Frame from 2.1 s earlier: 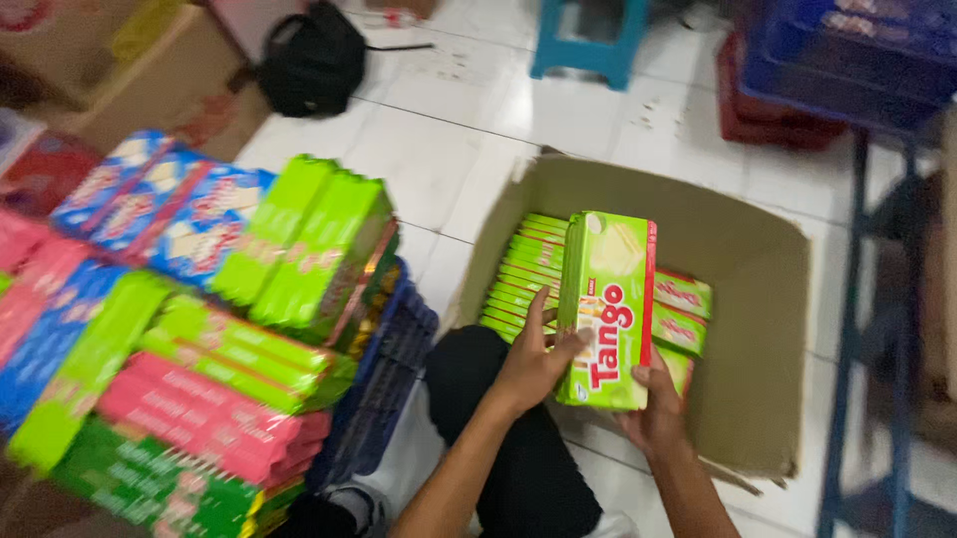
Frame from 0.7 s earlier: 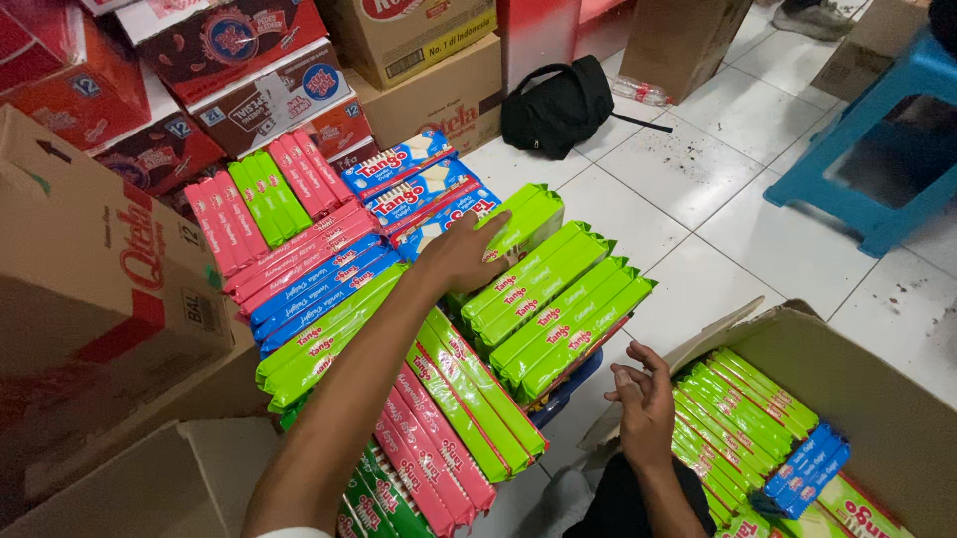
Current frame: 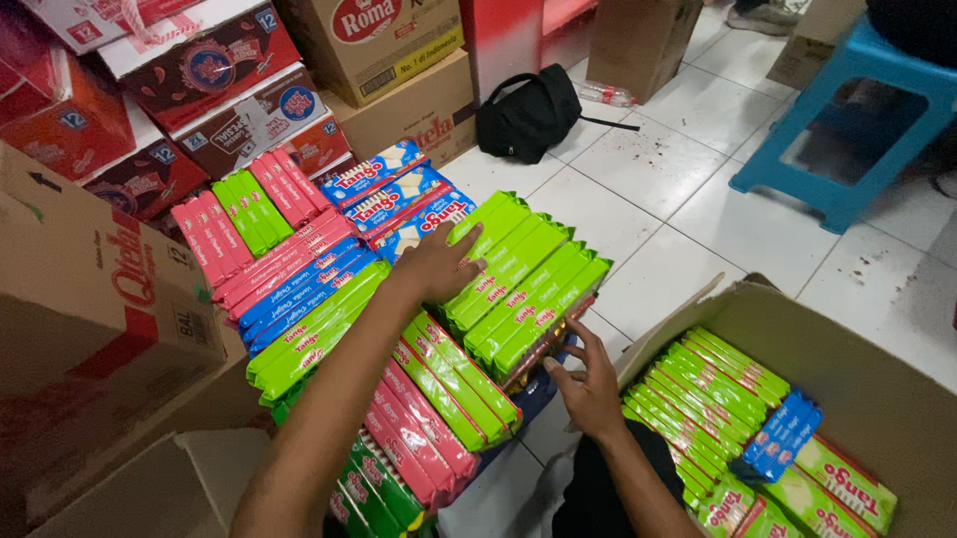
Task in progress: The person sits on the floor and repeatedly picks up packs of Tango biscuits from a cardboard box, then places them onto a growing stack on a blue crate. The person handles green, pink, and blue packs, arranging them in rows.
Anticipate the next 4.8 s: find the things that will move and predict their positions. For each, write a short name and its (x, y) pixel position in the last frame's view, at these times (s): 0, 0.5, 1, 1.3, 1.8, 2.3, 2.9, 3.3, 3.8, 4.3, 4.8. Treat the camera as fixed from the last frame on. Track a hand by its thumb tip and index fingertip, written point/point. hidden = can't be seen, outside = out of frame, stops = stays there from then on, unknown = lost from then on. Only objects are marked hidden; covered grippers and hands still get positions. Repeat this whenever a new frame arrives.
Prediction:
lime green Tango wafer bundle: (481, 239) (455, 234) stops
blue Tango wafer bundle: (782, 435) (782, 435) (782, 435) (790, 431) (790, 434) (864, 465) (630, 366) (373, 149) (375, 190) (348, 191) (353, 203)
left hand: (482, 260)/(481, 228) (629, 361)/(648, 330) outside outside outside outside (646, 427)/(567, 327) (392, 152)/(325, 108) (405, 181)/(372, 163) (387, 187)/(357, 162) (402, 198)/(368, 181)
right hand: (549, 360)/(568, 317) (637, 403)/(648, 388) (779, 495)/(785, 484) (754, 455)/(768, 433) (758, 441)/(788, 431) (869, 499)/(861, 473) (658, 398)/(613, 369) (555, 294)/(560, 263) (448, 279)/(465, 248) stops

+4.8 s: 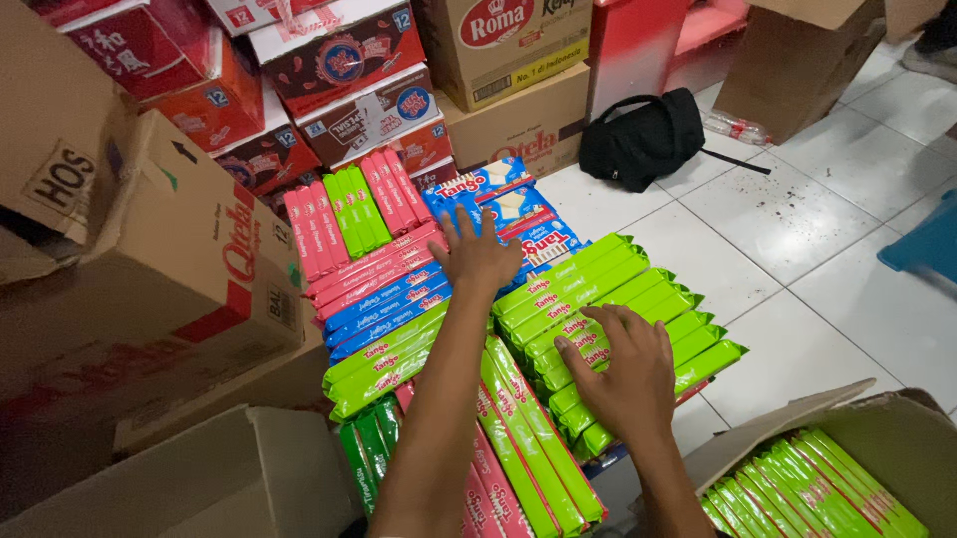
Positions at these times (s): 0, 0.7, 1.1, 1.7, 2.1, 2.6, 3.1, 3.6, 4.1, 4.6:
dark green Tango wafer bundle: hidden hidden hidden outside outside outside outside outside (538, 181) (504, 185)
left hand: (517, 236)/(483, 209) (587, 333)/(563, 278) outside outside outside outside outside outside/(801, 486) (557, 158)/(495, 118) (531, 178)/(490, 143)
right hand: (561, 342)/(582, 314) (628, 391)/(639, 380) outside outside outside outside outside outside (677, 347)/(687, 321) (574, 305)/(594, 280)

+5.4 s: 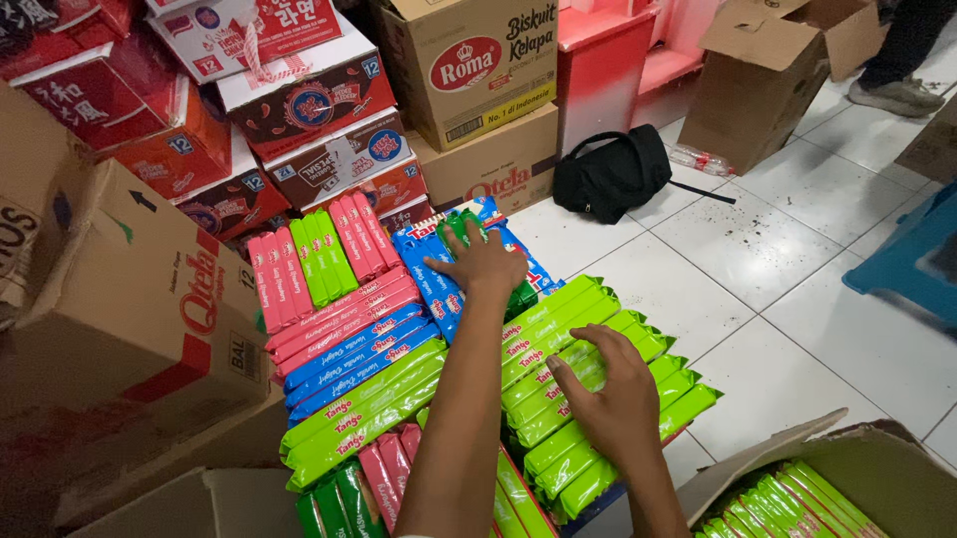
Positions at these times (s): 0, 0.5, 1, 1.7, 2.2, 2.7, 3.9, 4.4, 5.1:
lime green Tango wafer bundle: outside outside outside outside outside outside (501, 195) (509, 235) (515, 237)
left hand: (518, 250)/(490, 230) (518, 276)/(508, 252) (674, 513)/(678, 462) outside outside outside (526, 174)/(498, 146) (538, 221)/(514, 202) (561, 242)/(530, 214)
right hand: (553, 363)/(572, 336) (580, 352)/(593, 322) (772, 524)/(770, 495) outside outside outside (599, 365)/(621, 337) (589, 366)/(610, 340) (588, 365)/(608, 343)

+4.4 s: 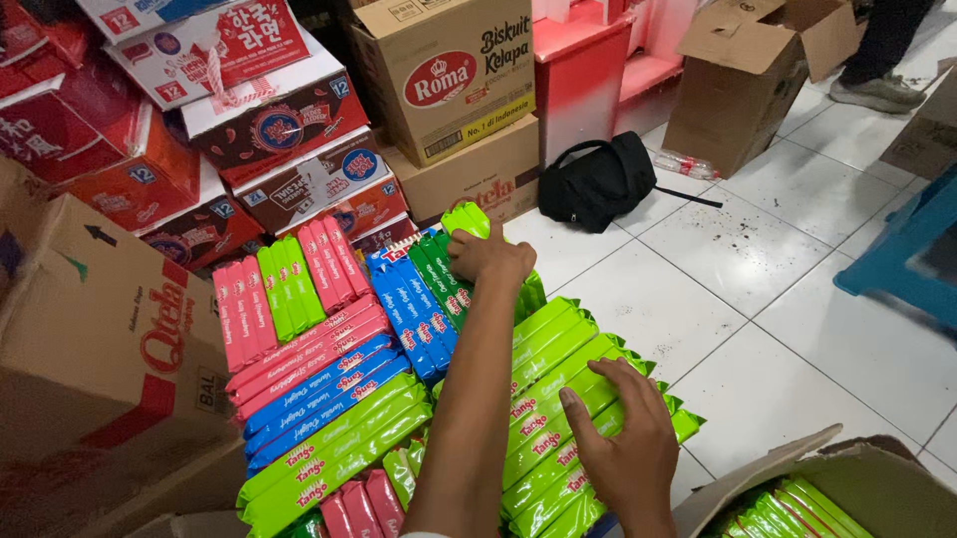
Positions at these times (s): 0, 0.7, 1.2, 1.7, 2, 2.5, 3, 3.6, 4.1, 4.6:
lime green Tango wafer bundle: outside outside outside outside outside outside outside outside (376, 310) (399, 142)
left hand: (517, 244)/(494, 224) (541, 265)/(510, 236) (543, 277)/(523, 256) (682, 478)/(662, 403) outside outside outside outside (352, 360)/(291, 248) (402, 175)/(390, 130)
right hand: (568, 396)/(590, 367) (567, 395)/(587, 370) (584, 404)/(596, 380) (802, 487)/(803, 476) outside outside outside outside (608, 428)/(596, 378) (450, 311)/(465, 272)

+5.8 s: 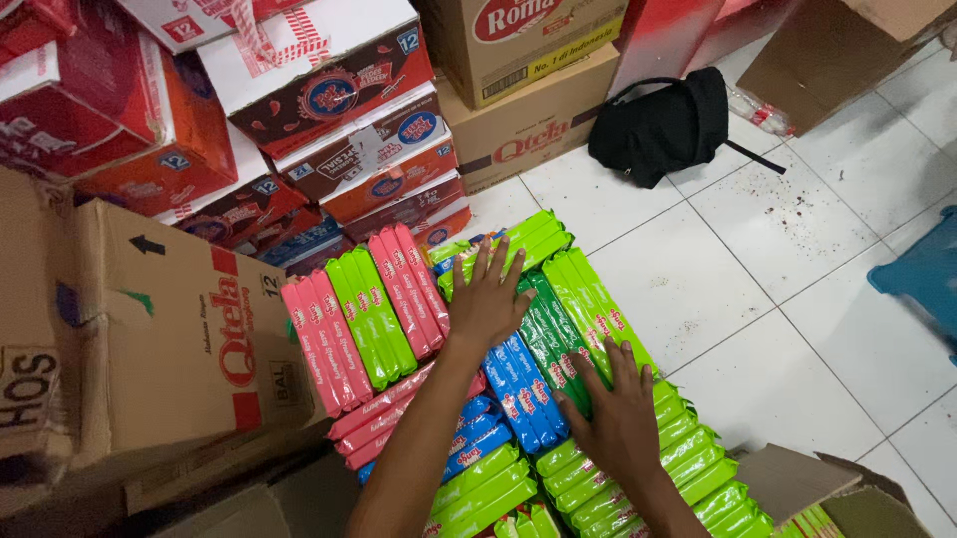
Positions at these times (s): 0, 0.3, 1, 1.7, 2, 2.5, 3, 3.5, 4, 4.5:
lime green Tango wafer bundle: (505, 251) (504, 260) (529, 322) stops
lime green Tango wafer bundle: outside outside outside outside outside outside outside outside (439, 520) (428, 436)
left hand: (532, 289)/(522, 250) (539, 312)/(521, 266) (569, 448)/(556, 381) outside outside outside outside outside (416, 496)/(398, 430) (435, 424)/(412, 341)
right hand: (558, 396)/(570, 356) (561, 403)/(574, 358) (640, 512)/(648, 457) outside outside outside outside outside outside outside/(607, 493)

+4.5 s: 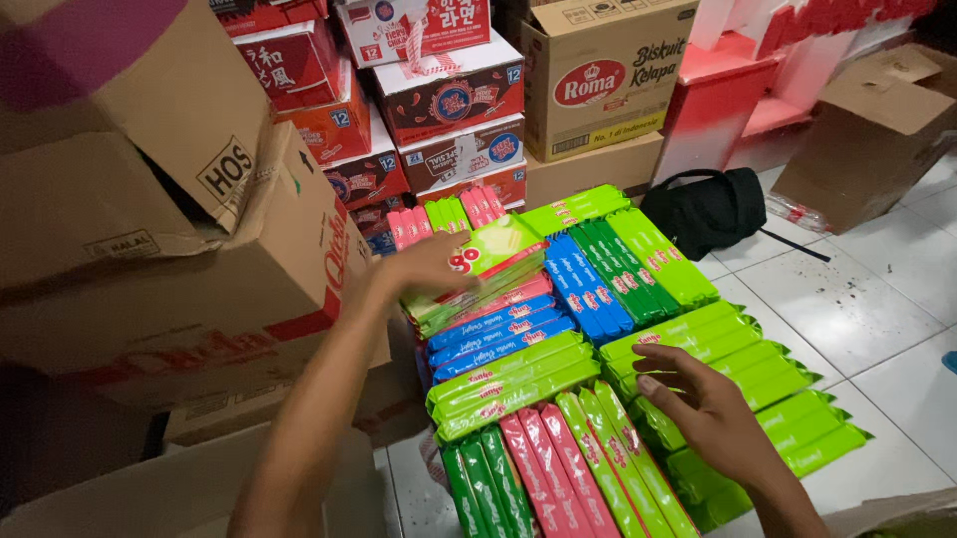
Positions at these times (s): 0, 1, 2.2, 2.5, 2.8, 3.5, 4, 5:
lime green Tango wafer bundle: (476, 272) (457, 195) (450, 197) stops
left hand: (479, 285)/(469, 232) (447, 220)/(450, 168) (425, 232)/(398, 190) (434, 271)/(411, 214) (512, 374)/(507, 336) outside outside outside
right hand: (644, 385)/(632, 354) (626, 381)/(624, 357) (624, 385)/(622, 361) (608, 411)/(606, 378) (658, 463)/(657, 437) outside outside outside

